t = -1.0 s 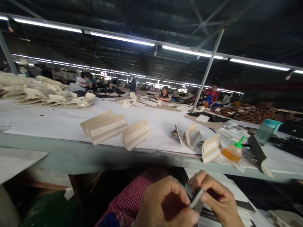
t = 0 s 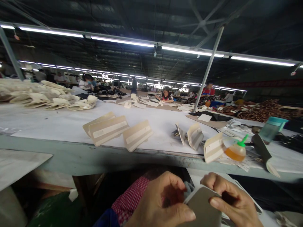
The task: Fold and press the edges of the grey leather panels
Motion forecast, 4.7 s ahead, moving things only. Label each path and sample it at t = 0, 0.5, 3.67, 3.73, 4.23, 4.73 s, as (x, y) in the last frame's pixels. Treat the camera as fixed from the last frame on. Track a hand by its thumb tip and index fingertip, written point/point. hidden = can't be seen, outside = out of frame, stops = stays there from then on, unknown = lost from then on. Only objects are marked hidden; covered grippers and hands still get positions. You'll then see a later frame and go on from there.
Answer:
grey leather panel with cream lining: (204, 209) (205, 211) (190, 200) (187, 198) (189, 194) (181, 185)
left hand: (193, 214)/(183, 198) outside/(188, 211) (176, 179)/(184, 180) (174, 176)/(181, 176) (168, 169)/(173, 172) (170, 179)/(174, 171)
right hand: (215, 196)/(219, 203) (221, 208)/(224, 210) (208, 188)/(203, 186) (204, 188)/(198, 185) (203, 194)/(200, 176) (190, 200)/(188, 207)

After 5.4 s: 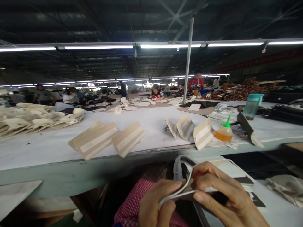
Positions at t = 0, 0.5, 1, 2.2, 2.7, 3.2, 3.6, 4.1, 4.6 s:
grey leather panel with cream lining: (184, 194) (191, 202) (191, 204) (172, 201) (173, 201) (171, 193) (185, 207) (184, 208) (179, 204)
right hand: (193, 188)/(200, 200) (194, 186)/(203, 200) (192, 184)/(194, 195) (181, 192)/(178, 188) unknown

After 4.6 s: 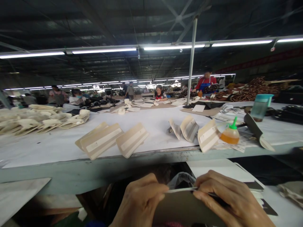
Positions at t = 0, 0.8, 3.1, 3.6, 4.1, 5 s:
grey leather panel with cream lining: (183, 207) (188, 213) (189, 192) (171, 183) (180, 184) (194, 197)
left hand: (158, 191)/(169, 193) (176, 209)/(174, 199) (152, 192)/(162, 193) (146, 176)/(153, 171) (152, 184)/(162, 182) unknown
right hand: (197, 189)/(200, 198) (196, 196)/(209, 212) (232, 160)/(216, 160) unknown

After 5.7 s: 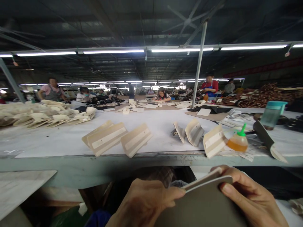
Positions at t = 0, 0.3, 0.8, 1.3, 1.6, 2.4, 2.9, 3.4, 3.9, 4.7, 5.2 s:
grey leather panel with cream lining: (203, 204) (200, 205) (197, 203) (200, 204) (199, 204) (203, 208) (198, 207) (195, 207) (194, 204) (191, 203) (197, 207)
left hand: (177, 202)/(187, 197) (173, 202)/(177, 173) (163, 197)/(173, 192) (167, 194)/(175, 195) (176, 190)/(178, 199) (184, 192)/(188, 199) (182, 198)/(184, 209) (183, 193)/(180, 209) (178, 189)/(194, 178) (174, 188)/(183, 192) (175, 193)/(178, 168)
right hand: (220, 180)/(223, 191) (218, 181)/(220, 191) (217, 186)/(220, 190) (215, 180)/(223, 191) (214, 181)/(222, 193) (204, 190)/(207, 199) (210, 201)/(213, 207) (200, 197)/(202, 204) (198, 189)/(191, 184) (200, 191)/(199, 190) (204, 189)/(207, 201)

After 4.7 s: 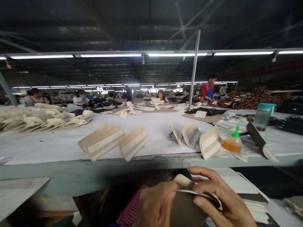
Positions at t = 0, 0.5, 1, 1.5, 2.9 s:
grey leather panel with cream lining: (187, 206) (192, 209) (192, 211) (200, 216) (180, 209)
left hand: (170, 191)/(179, 195) (171, 196)/(174, 171) (178, 203)/(177, 206) (186, 219)/(185, 214) (165, 195)/(173, 184)
right hand: (196, 193)/(194, 192) (198, 191)/(202, 203) (196, 191)/(200, 202) (201, 201)/(209, 212) (186, 197)/(191, 203)

